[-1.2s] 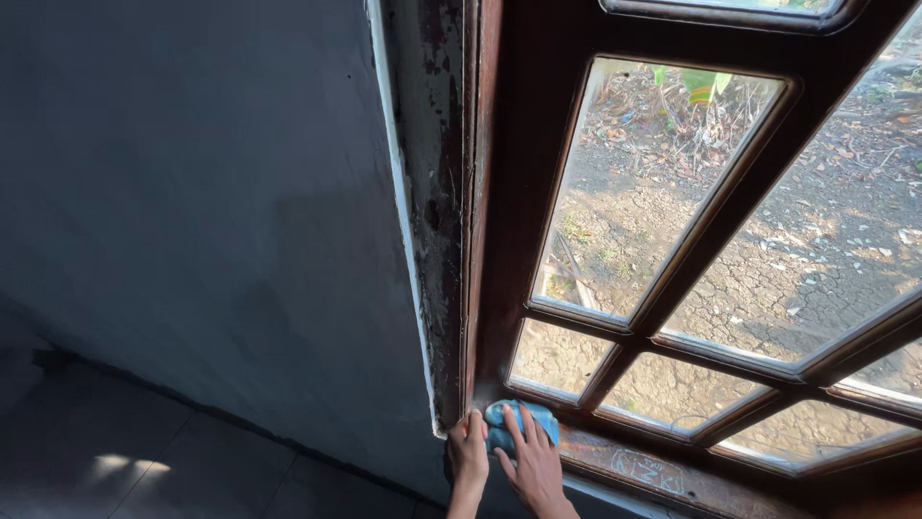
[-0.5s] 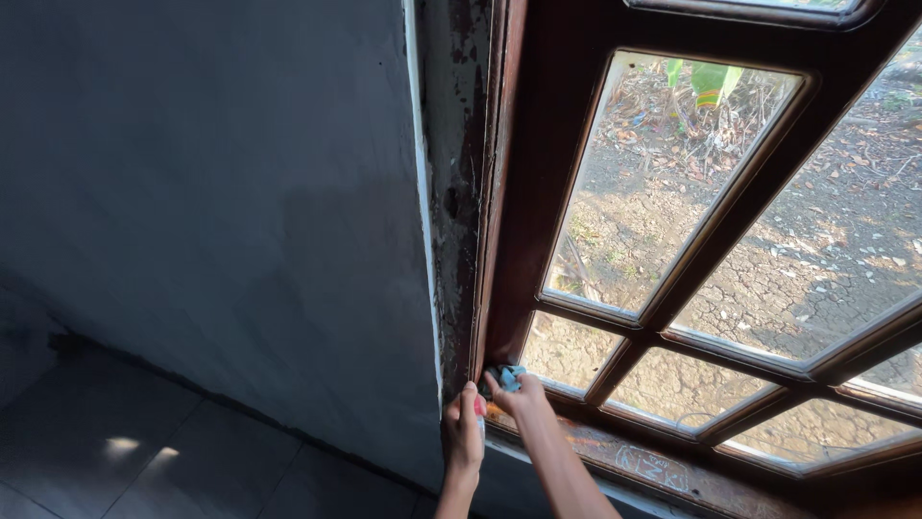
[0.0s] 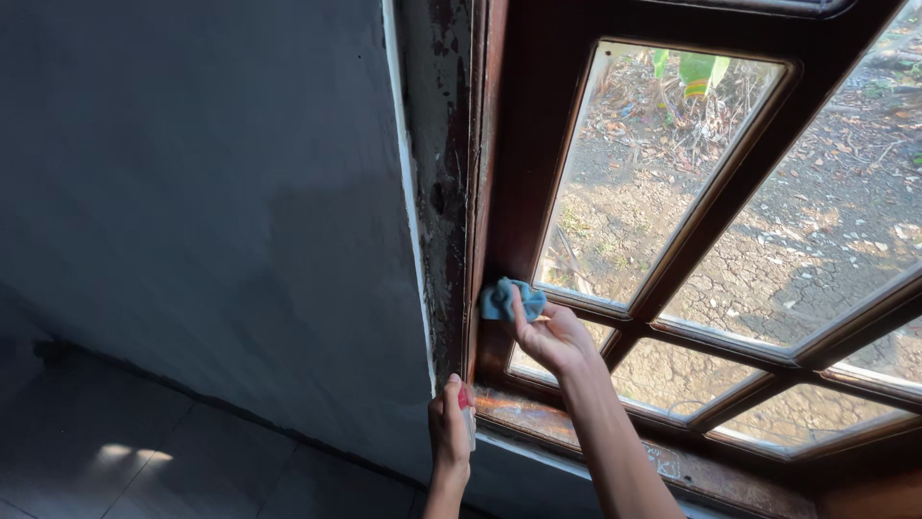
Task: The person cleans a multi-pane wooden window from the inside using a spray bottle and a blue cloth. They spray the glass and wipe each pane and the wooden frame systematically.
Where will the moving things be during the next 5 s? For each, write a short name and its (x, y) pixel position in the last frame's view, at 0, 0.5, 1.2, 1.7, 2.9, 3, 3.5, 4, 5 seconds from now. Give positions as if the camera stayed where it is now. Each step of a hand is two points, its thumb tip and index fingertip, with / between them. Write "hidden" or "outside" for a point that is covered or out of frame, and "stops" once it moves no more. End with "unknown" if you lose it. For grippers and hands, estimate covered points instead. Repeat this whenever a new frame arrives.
blue cloth: (511, 300) (576, 303) (491, 362) (515, 300) (633, 384) (635, 382) (559, 332) (561, 164) (539, 207)
small clear spray bottle with pink top: (467, 414) (464, 415) (451, 411) (465, 392) (496, 298) (498, 299) (497, 277) (489, 296) (476, 294)
left hand: (450, 376)/(468, 408) (449, 376)/(465, 411) (433, 376)/(452, 406) (445, 354)/(464, 383) (478, 249)/(492, 291) (478, 253)/(491, 290) (474, 216)/(494, 261) (471, 235)/(489, 285) (450, 231)/(476, 287)
right hand: (529, 298)/(512, 293) (577, 331)/(576, 284) (476, 389)/(476, 352) (492, 334)/(495, 282) (600, 405)/(612, 378) (600, 405)/(617, 373) (535, 370)/(543, 320) (526, 182)/(532, 110) (508, 217)/(512, 153)

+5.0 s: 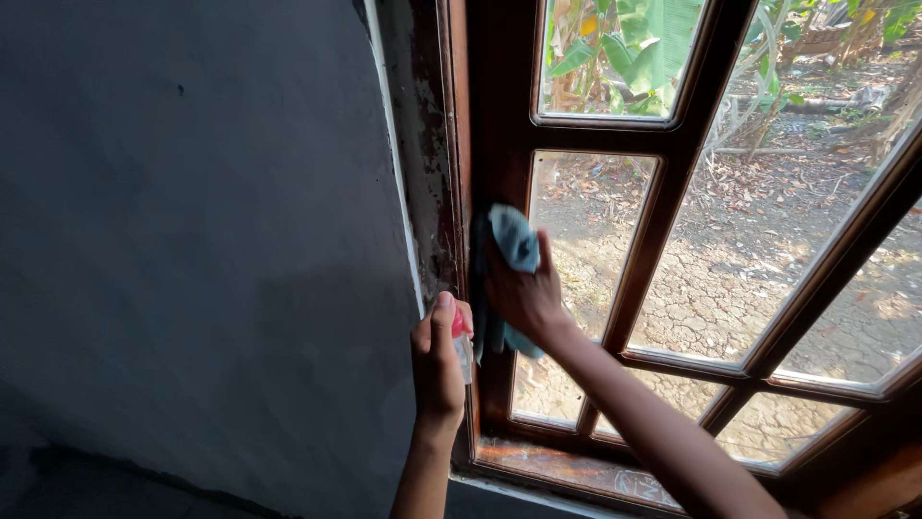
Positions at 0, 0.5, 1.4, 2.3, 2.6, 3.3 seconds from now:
blue cloth: (509, 267) (515, 278) (704, 234) outside outside (630, 170)
small clear spray bottle with pink top: (461, 340) (480, 312) (502, 72) (518, 154) (518, 133) (579, 225)
left hand: (438, 296)/(461, 335) (459, 263)/(483, 304) outside/(489, 70) (493, 80)/(513, 146) (490, 57)/(511, 132) (565, 170)/(578, 215)
right hand: (485, 277)/(482, 227) (497, 305)/(495, 255) (634, 254)/(693, 207) outside outside (614, 185)/(608, 128)

